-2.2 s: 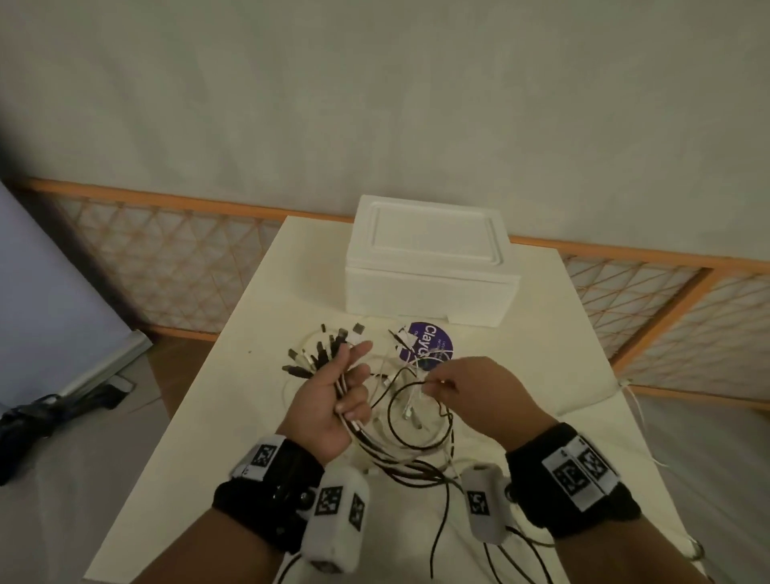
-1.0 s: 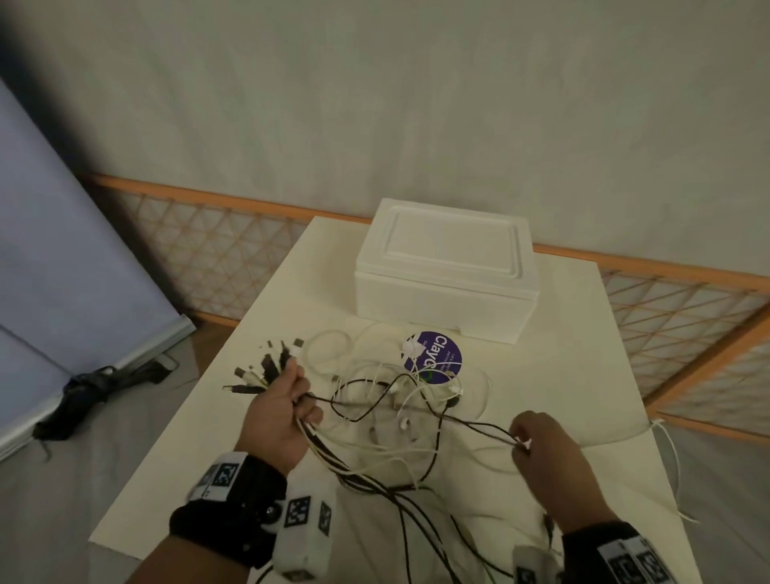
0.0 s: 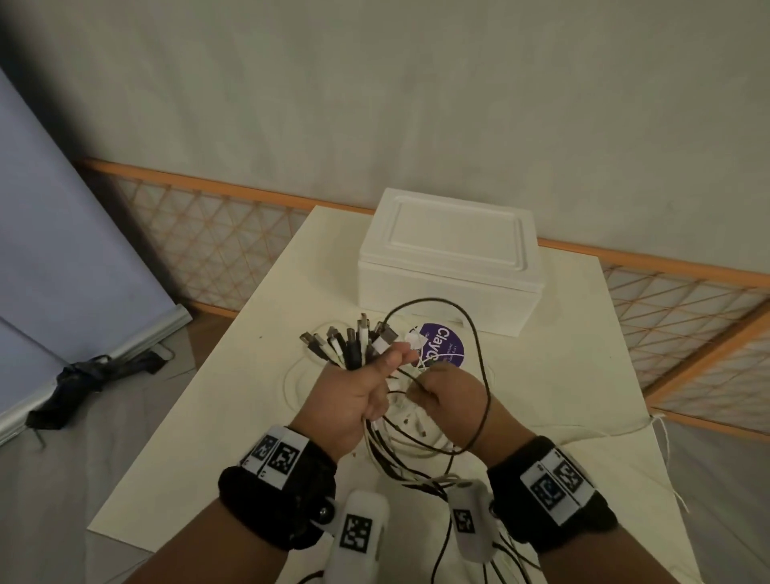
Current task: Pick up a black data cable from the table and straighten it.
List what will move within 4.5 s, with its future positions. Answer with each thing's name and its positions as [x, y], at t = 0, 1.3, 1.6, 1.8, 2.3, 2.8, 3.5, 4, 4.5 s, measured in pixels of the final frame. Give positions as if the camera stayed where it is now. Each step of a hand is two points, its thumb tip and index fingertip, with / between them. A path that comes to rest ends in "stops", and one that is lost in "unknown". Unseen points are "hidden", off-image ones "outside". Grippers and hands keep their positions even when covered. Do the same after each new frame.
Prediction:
bundle of black and white cables: [385, 460] [393, 473] [408, 482] [403, 488] [416, 502] [386, 473] [399, 475] [412, 525] [433, 475]
black data cable: [472, 331] [613, 307] [748, 373] [727, 453] [532, 458] hidden hidden hidden hidden
left hand: [395, 355]/[409, 354] [424, 384]/[414, 394] [363, 372]/[367, 392] [355, 371]/[337, 399] [347, 368]/[339, 417] [261, 348]/[264, 399] [345, 368]/[345, 415] [293, 383]/[292, 428] [325, 355]/[333, 398]
right hand: [406, 388]/[418, 400] [507, 313]/[498, 302] [634, 342]/[617, 337] unknown

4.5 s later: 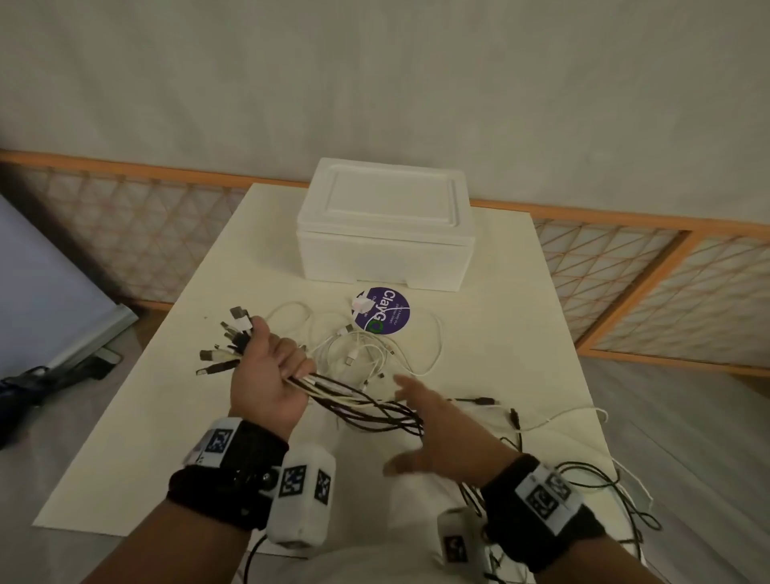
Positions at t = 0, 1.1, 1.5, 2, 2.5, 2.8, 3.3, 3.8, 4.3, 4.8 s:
bundle of black and white cables: [373, 412] [356, 381] [356, 388] [358, 399] [377, 461] [371, 442] [353, 480] [355, 421] [347, 433] [366, 458]
white data cable: hidden hidden hidden hidden [348, 364] [348, 364] [335, 379] [352, 368] [359, 381] [376, 369]
left hand: [258, 315]/[269, 354] [188, 284]/[201, 327] [170, 302]/[183, 344] [288, 303]/[296, 346] [236, 421]/[234, 452] [259, 398]/[258, 427] [312, 389]/[330, 404] [293, 345]/[297, 345] [273, 352]/[278, 361] [287, 363]/[283, 389]
right hand: [385, 468]/[392, 380] [456, 439]/[444, 432] [619, 442]/[620, 452] [366, 439]/[351, 383] [532, 443]/[546, 436] [431, 399]/[415, 357] [330, 368]/[344, 371] [357, 388]/[369, 394] [413, 378]/[415, 381] [414, 314]/[406, 318]

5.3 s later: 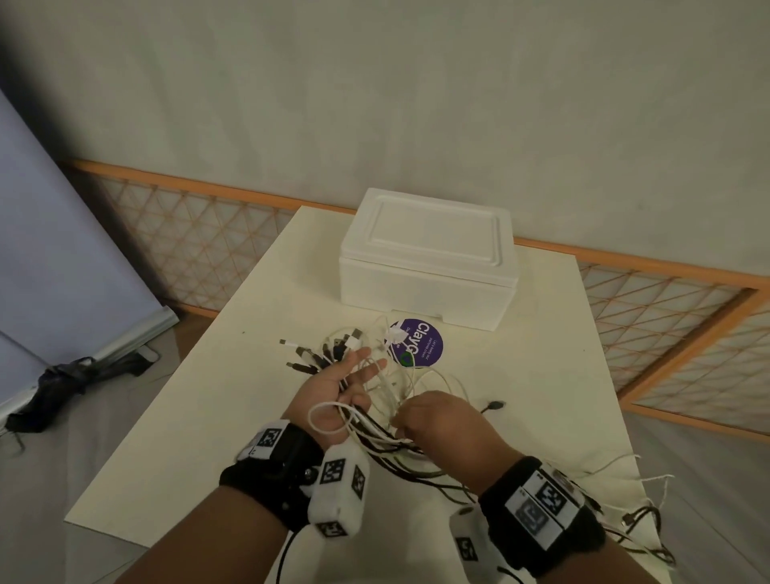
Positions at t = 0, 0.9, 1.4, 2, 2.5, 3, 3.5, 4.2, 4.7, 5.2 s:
bundle of black and white cables: [391, 455] [415, 448] [360, 424] [320, 436] [348, 437] [366, 449] [360, 442] [363, 445] [367, 456] [385, 450]
white data cable: [373, 409] [475, 355] [315, 380] [316, 372] [350, 288] [453, 272] [495, 267] [533, 299] [462, 303] [532, 296]
left hand: [357, 355]/[372, 356] [347, 345]/[362, 351] [326, 316]/[344, 316] [309, 358]/[337, 371] [357, 353]/[351, 358] [344, 353]/[343, 362] [327, 344]/[324, 357] [307, 333]/[320, 344] [356, 349]/[354, 369] [309, 351]/[305, 372]
right hand: [405, 443]/[400, 443] [517, 376]/[524, 385] [358, 361]/[360, 357] [359, 359]/[362, 367] [352, 308]/[353, 318] [476, 262]/[459, 269] [492, 290]/[485, 298] [503, 266]/[497, 276] [413, 277]/[408, 287] [559, 263]/[558, 254]

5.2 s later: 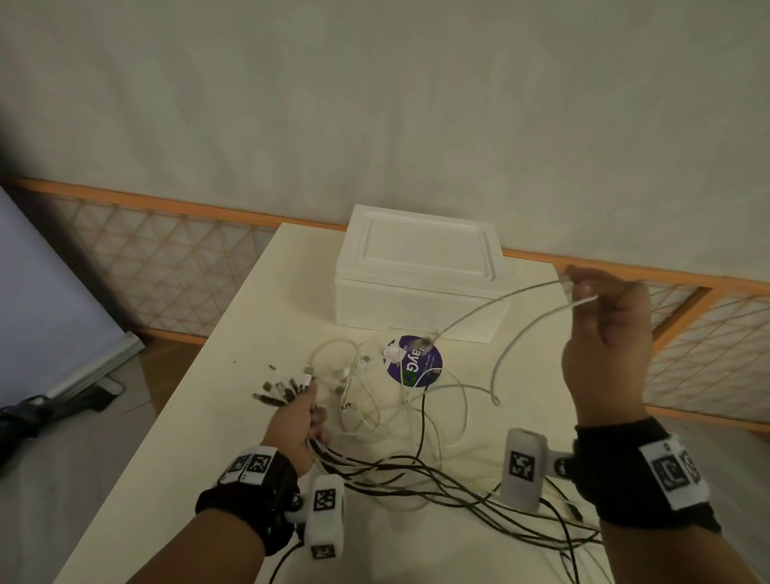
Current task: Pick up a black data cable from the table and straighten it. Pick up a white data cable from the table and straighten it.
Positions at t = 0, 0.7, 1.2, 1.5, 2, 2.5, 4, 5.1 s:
bundle of black and white cables: [403, 478] [355, 454] [367, 469] [369, 502] [370, 513] [382, 519] [374, 513] [349, 475]
white data cable: [547, 315] [508, 379] [485, 412] [473, 430] [453, 459] [559, 379] [520, 406] hidden
left hand: [314, 380]/[314, 403] [334, 365]/[347, 407] [207, 386]/[208, 429] [225, 393]/[218, 434] [252, 392]/[231, 432] [251, 402]/[229, 442] [264, 406]/[244, 428] [161, 397]/[182, 430]
right hand: [581, 287]/[581, 279] [344, 488]/[342, 417] [493, 482]/[499, 477] [490, 526]/[495, 479] [484, 456]/[467, 420] [616, 384]/[597, 366] [589, 400]/[596, 419] [513, 489]/[516, 478]

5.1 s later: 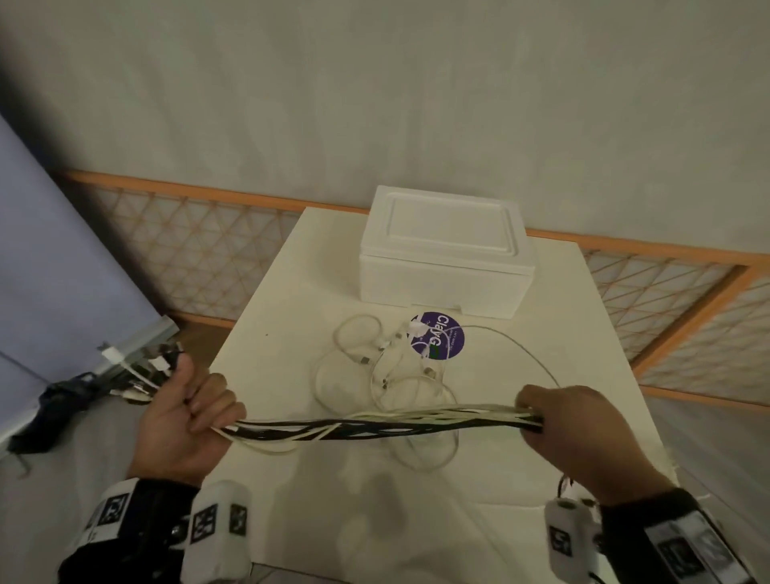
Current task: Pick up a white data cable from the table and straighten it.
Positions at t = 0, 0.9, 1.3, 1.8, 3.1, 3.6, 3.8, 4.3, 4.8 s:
bundle of black and white cables: [379, 425] [393, 480] [389, 491] [389, 500] [383, 404] [380, 403] [381, 422] [401, 379] [401, 415]
white data cable: [322, 364] [322, 364] [322, 364] [322, 364] [366, 333] [403, 345] [427, 291] [401, 305] [463, 263]
thin white data cable: [505, 335] [505, 335] [569, 359] [414, 357] stops
left hand: [209, 353]/[230, 378] [271, 370]/[264, 400] [282, 385]/[290, 406] [305, 393]/[280, 419] [357, 313]/[380, 324] [323, 307]/[292, 337] [355, 317]/[358, 317] [384, 280]/[392, 277] [396, 328]/[394, 327]
right hand: [535, 445]/[538, 433] [560, 435]/[602, 383] [591, 419]/[609, 422] [460, 409]/[472, 405] [364, 338]/[361, 337] [446, 330]/[442, 337] [413, 283]/[411, 285] [396, 347]/[400, 351] [445, 245]/[432, 246]

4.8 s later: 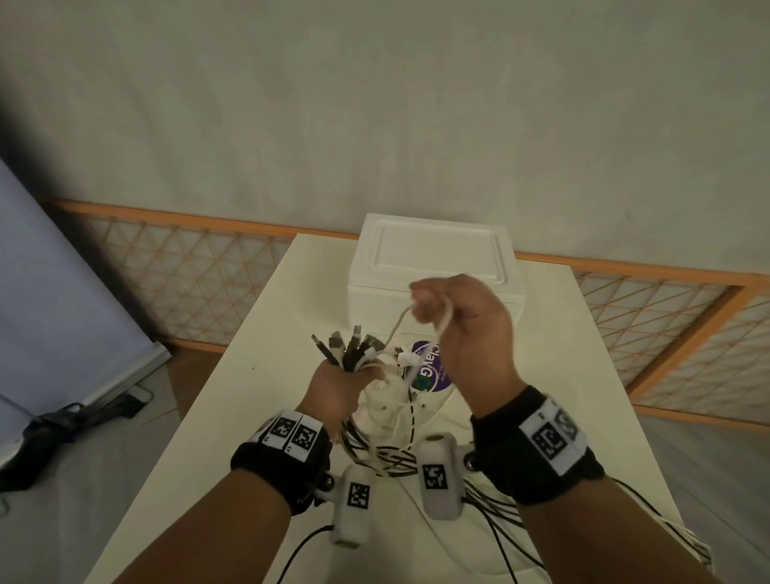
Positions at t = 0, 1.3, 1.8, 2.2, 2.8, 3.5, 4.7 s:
bundle of black and white cables: [387, 460] [382, 462] [367, 463] [364, 477] [396, 478] [365, 542] [362, 464]
white data cable: [439, 313] [561, 367] [533, 471] [549, 549] [637, 415] [576, 413] [585, 393]
thin white data cable: [401, 395] [401, 395] [401, 395] [401, 395] [401, 395] [387, 405] [402, 379]
left hand: [382, 366]/[380, 364] [313, 350]/[295, 373] [316, 350]/[308, 388] [301, 360]/[296, 412] [273, 370]/[250, 412] [321, 423]/[304, 449] [231, 353]/[246, 362]
right hand: [424, 288]/[412, 288] [540, 394]/[555, 372] [387, 472]/[390, 439] [404, 482]/[393, 456] [518, 508]/[538, 488] [387, 449]/[382, 437] [491, 387]/[495, 396]

